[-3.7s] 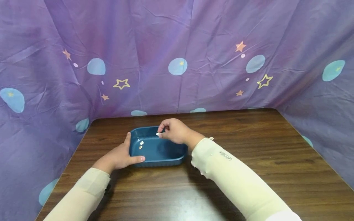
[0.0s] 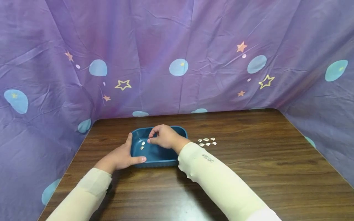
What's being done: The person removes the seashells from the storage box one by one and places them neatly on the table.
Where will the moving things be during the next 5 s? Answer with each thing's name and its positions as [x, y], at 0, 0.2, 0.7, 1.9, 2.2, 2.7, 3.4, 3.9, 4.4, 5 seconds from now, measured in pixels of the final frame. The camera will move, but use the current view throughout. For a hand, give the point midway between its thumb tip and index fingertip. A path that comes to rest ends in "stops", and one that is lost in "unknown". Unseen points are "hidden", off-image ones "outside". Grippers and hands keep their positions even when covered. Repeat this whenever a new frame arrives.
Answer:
tiny cream seashell: [142, 148] [142, 148] hidden [147, 151] [147, 152] [147, 153] [146, 151] [148, 142] [179, 133] [206, 144]
right hand: [155, 140] [151, 142] [149, 147] [153, 151] [154, 151] [154, 152] [153, 150] [155, 142] [185, 134] [211, 143]

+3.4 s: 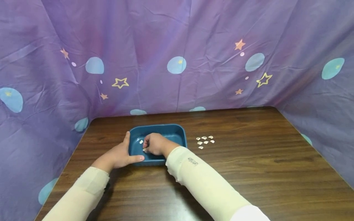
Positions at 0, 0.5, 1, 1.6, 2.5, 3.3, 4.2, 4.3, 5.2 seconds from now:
tiny cream seashell: [144, 150] [147, 140] [177, 131] [204, 142] [206, 147] hidden [206, 147] stops
right hand: [151, 149] [153, 141] [183, 133] [209, 142] [210, 145] [176, 130] [149, 138] [148, 138] [148, 142]

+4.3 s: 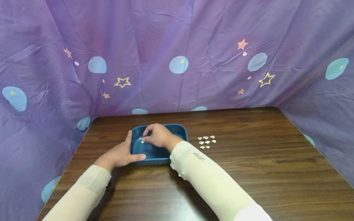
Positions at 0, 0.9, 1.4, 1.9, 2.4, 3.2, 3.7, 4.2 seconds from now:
small white seashell: [143, 141] [143, 141] [143, 141] [147, 146] [147, 148] [146, 147] [144, 139] [150, 132]
right hand: [149, 138] [149, 141] [149, 143] [155, 145] [154, 147] [153, 146] [151, 140] [157, 133]

